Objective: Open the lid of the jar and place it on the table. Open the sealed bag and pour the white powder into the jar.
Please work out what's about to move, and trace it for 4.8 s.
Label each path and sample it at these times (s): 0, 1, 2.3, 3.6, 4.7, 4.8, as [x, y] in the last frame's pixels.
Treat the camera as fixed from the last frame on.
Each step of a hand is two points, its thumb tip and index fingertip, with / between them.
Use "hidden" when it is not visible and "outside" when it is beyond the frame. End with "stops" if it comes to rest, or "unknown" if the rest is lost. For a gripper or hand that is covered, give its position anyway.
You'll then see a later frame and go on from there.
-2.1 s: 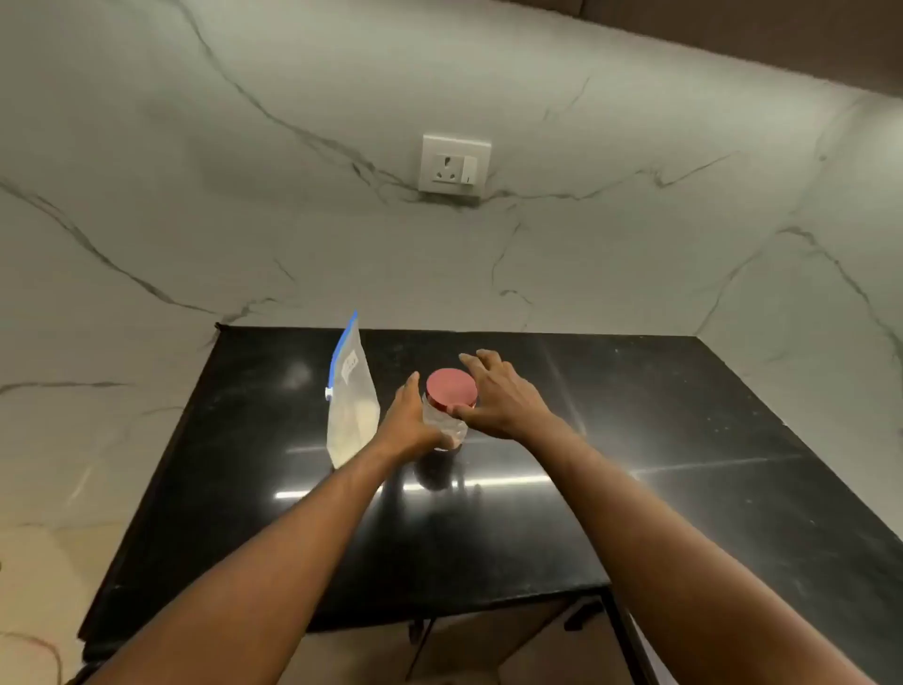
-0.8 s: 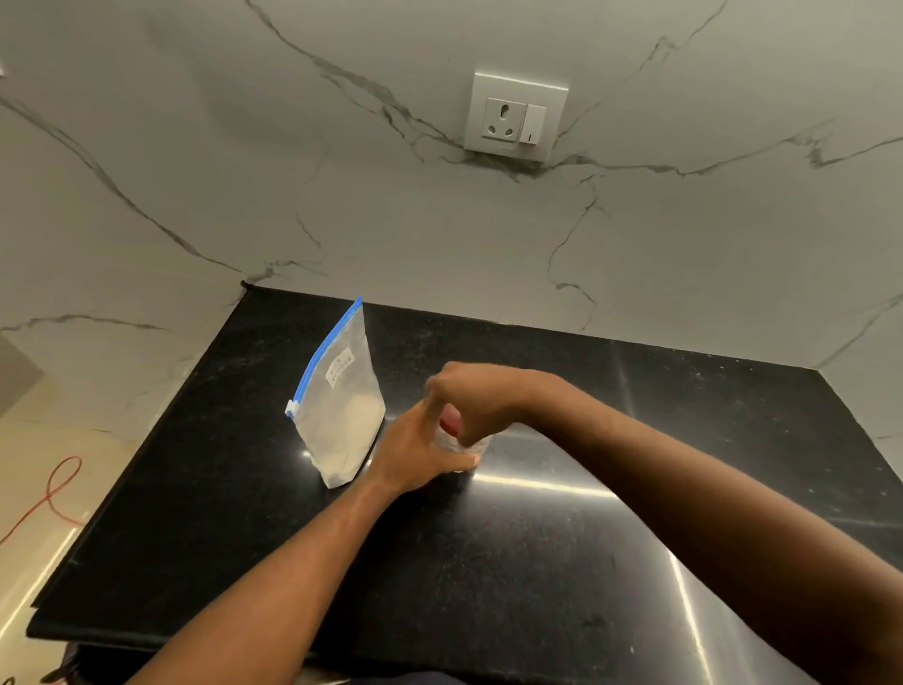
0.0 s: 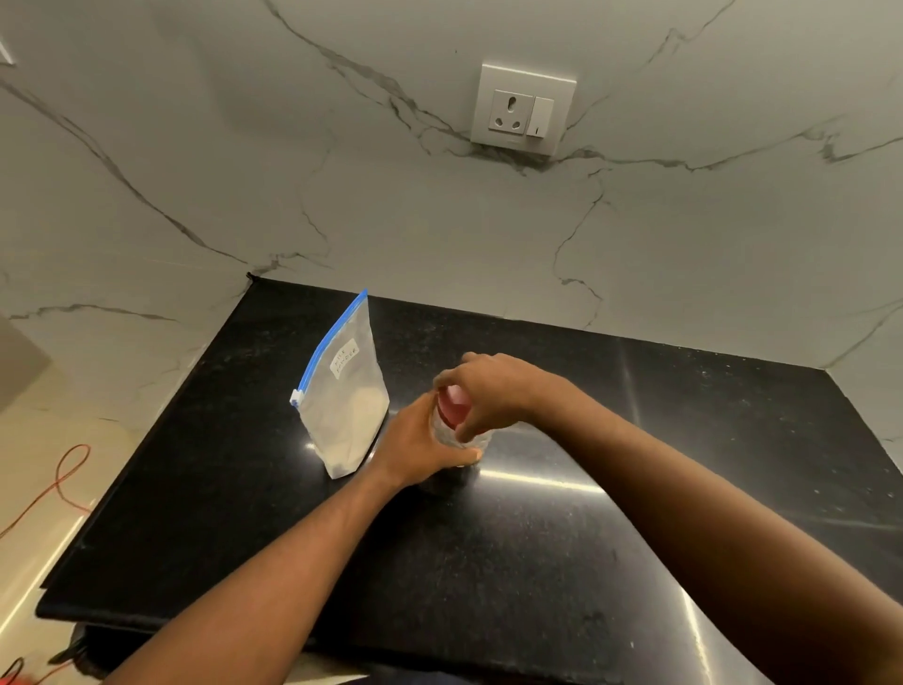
red jar lid: [459, 403] [538, 411] hidden [532, 415] stops
clear zip bag with blue seal: [343, 390] [343, 390] [343, 399] [341, 402] [342, 408] [343, 410]
left hand: [484, 447]/[462, 394] [495, 466]/[456, 389] [293, 407]/[274, 380] [273, 393]/[274, 390] [318, 354]/[326, 358] [319, 359]/[327, 361]
right hand: [451, 434]/[436, 383] [510, 430]/[537, 437] [290, 390]/[271, 385] [381, 315]/[369, 306] [333, 338]/[329, 348] [334, 343]/[328, 351]

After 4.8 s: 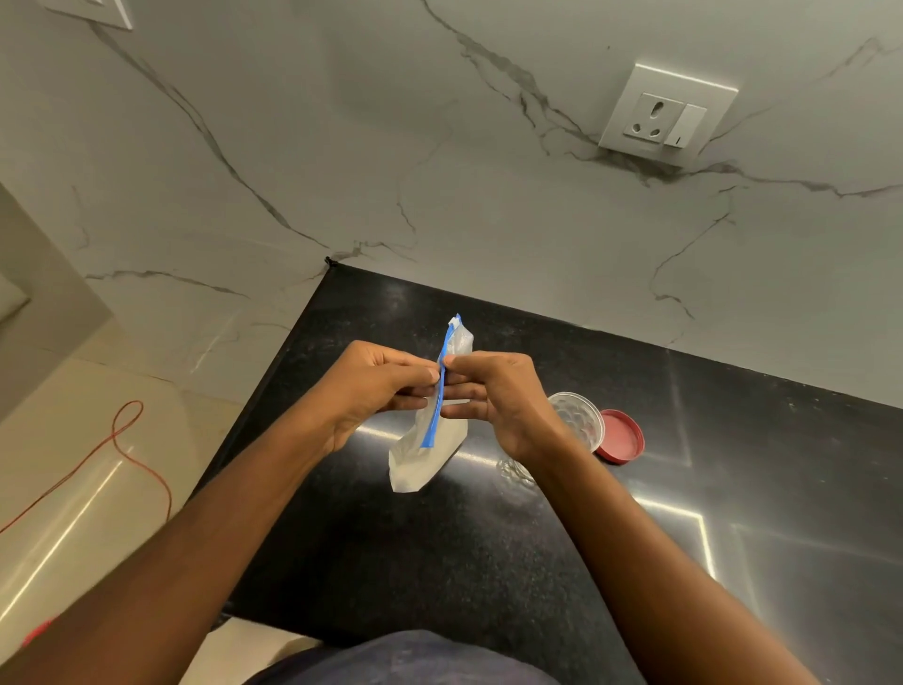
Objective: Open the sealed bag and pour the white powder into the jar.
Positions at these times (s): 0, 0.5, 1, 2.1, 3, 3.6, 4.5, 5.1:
clear zip bag with blue seal: [433, 417] [432, 417] [432, 413] [509, 307] [653, 343] [679, 388] [672, 388] [657, 391]
left hand: [433, 372]/[437, 373] [433, 380]/[439, 377] [385, 353]/[382, 358] [584, 243]/[552, 276] [770, 281]/[776, 298] [645, 333]/[658, 353] [601, 353]/[615, 360] [572, 351]/[584, 361]
right hand: [448, 356]/[439, 363] [450, 363]/[438, 367] [490, 375]/[494, 385] [577, 340]/[572, 330] [733, 404]/[732, 392] [832, 390]/[832, 369] [830, 376]/[844, 345] [814, 372]/[839, 341]

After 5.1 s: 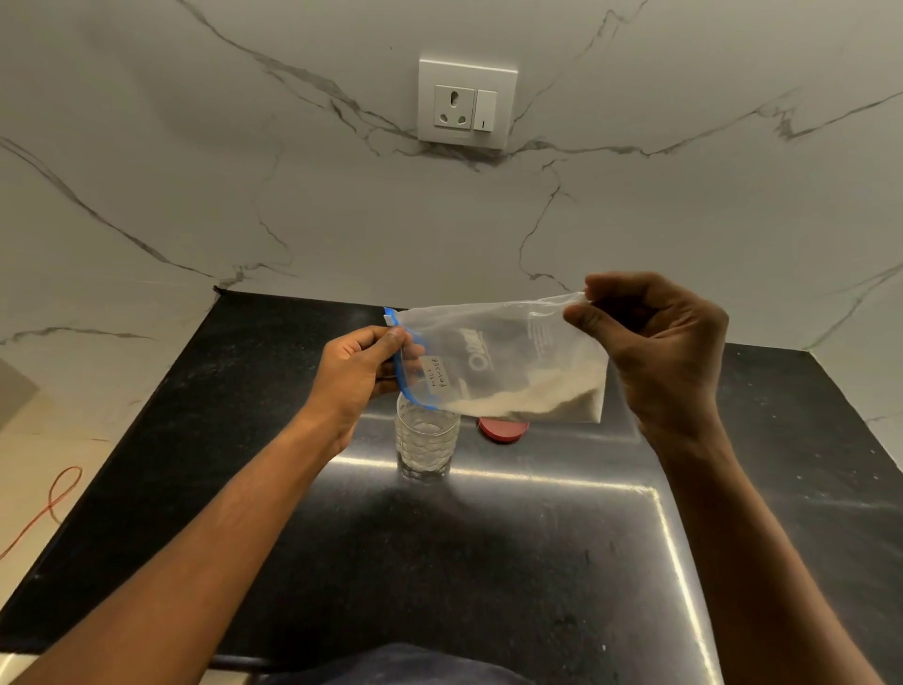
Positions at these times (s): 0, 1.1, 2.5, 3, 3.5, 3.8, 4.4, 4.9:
clear zip bag with blue seal: [502, 360] [486, 358] [478, 350] [473, 358] stops
left hand: [396, 332]/[412, 341] [387, 334]/[403, 343] [400, 345]/[408, 335] [391, 345]/[402, 336] [393, 350]/[403, 339] [394, 345]/[404, 337] [397, 353]/[403, 339] [398, 357]/[404, 344]
right hand: [573, 310]/[591, 278] [540, 293]/[557, 276] [528, 278]/[533, 272] [515, 292]/[525, 283] [512, 289]/[522, 279] stops

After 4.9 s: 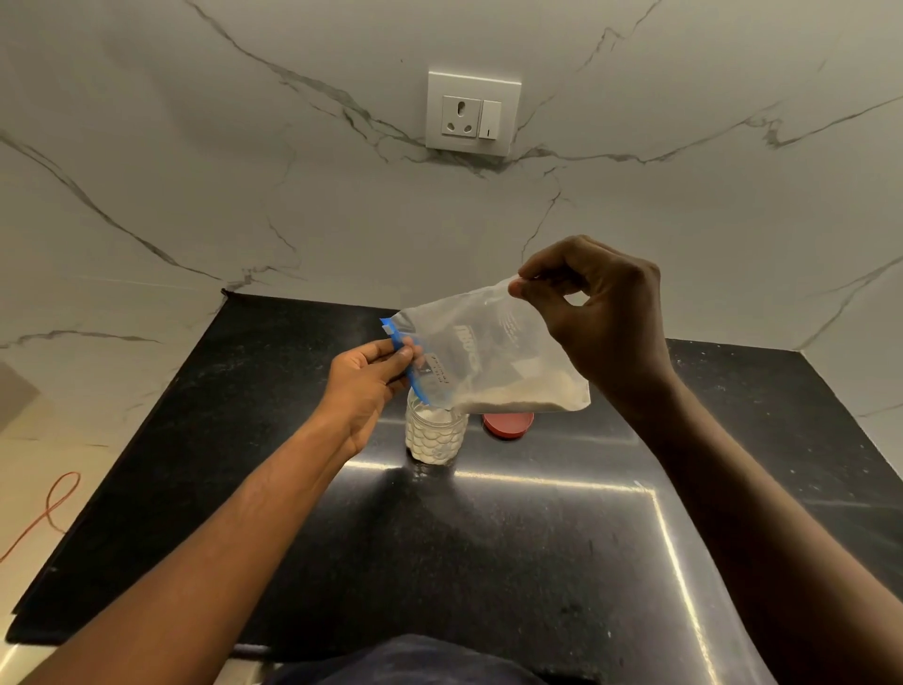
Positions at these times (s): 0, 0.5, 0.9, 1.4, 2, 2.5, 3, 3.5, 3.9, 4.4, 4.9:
clear zip bag with blue seal: [484, 350] [478, 344] [477, 348] [474, 350] [471, 371] [472, 380] [464, 367] [451, 355] [450, 353] [455, 343] [462, 338]
left hand: [409, 352]/[415, 341] [403, 358]/[408, 345] [404, 360]/[408, 348] [401, 361]/[405, 348] [396, 363]/[398, 351] [394, 365]/[397, 353] [391, 362]/[395, 349] [385, 363]/[388, 351] [384, 361]/[388, 349] [386, 349]/[393, 340] [389, 351]/[400, 342]
right hand: [522, 280]/[532, 275] [510, 270]/[519, 261] [507, 271]/[512, 254] [496, 285]/[518, 288] [515, 328]/[516, 313] [507, 353]/[513, 289] [501, 317]/[499, 317] [468, 289]/[479, 287] [464, 282]/[482, 286] [474, 267]/[481, 265] [473, 258]/[479, 262]

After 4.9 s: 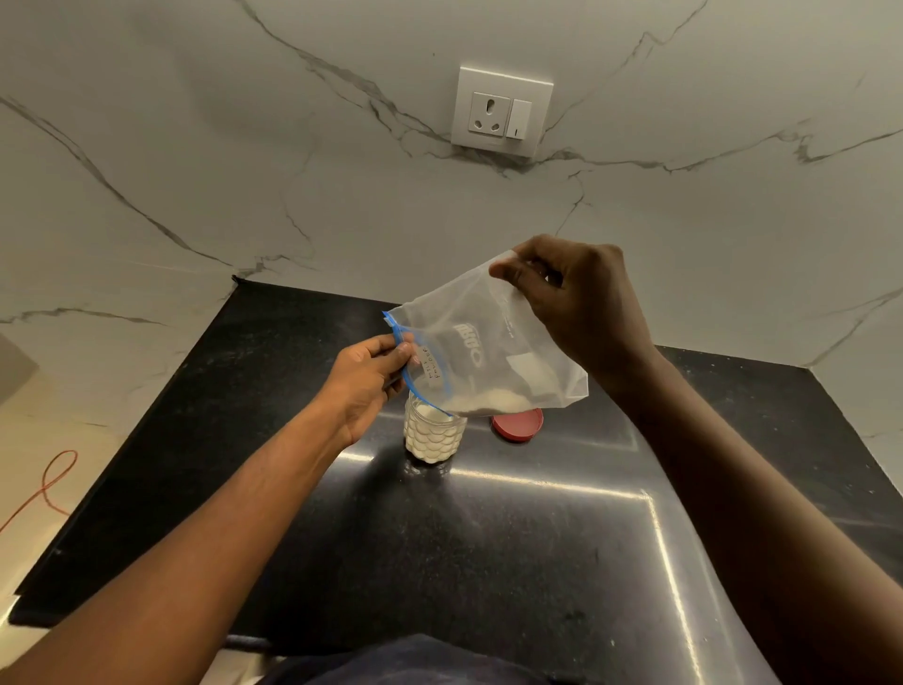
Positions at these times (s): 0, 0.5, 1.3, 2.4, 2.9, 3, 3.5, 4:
clear zip bag with blue seal: [483, 340] [473, 340] [465, 340] [456, 334] [457, 334] [459, 330] [479, 337] [483, 345]
right hand: [504, 261]/[507, 265] [484, 273]/[498, 267] [519, 372]/[528, 371] [509, 368]/[512, 366] [511, 364]/[520, 366] [512, 359]/[525, 372] [514, 332]/[524, 330] [512, 325]/[527, 313]

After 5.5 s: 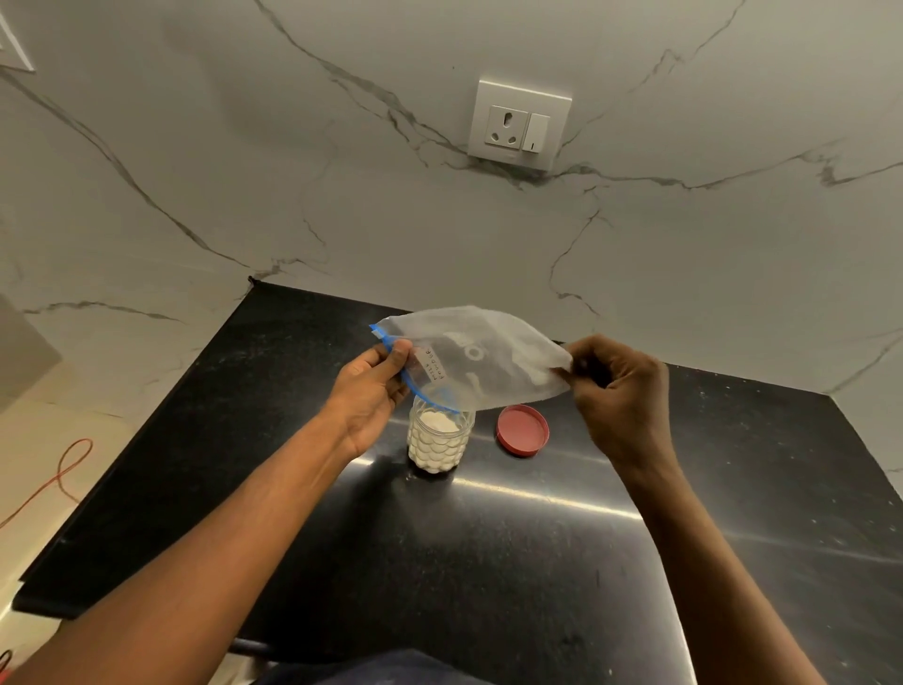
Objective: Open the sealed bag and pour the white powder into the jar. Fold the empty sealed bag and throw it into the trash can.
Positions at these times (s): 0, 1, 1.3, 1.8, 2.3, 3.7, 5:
clear zip bag with blue seal: [473, 359] [522, 343] [499, 345] [495, 336] [508, 324] [451, 390] [437, 362]
left hand: [406, 349]/[415, 342] [495, 275]/[472, 242] [518, 224]/[510, 218] [475, 247]/[474, 239] [415, 262]/[421, 231] [379, 341]/[397, 329] [387, 326]/[418, 352]
right hand: [557, 368]/[555, 365] [518, 259]/[515, 244] [537, 234]/[533, 225] [547, 241]/[543, 235] [591, 233]/[584, 231] [518, 370]/[504, 361] [486, 386]/[469, 378]

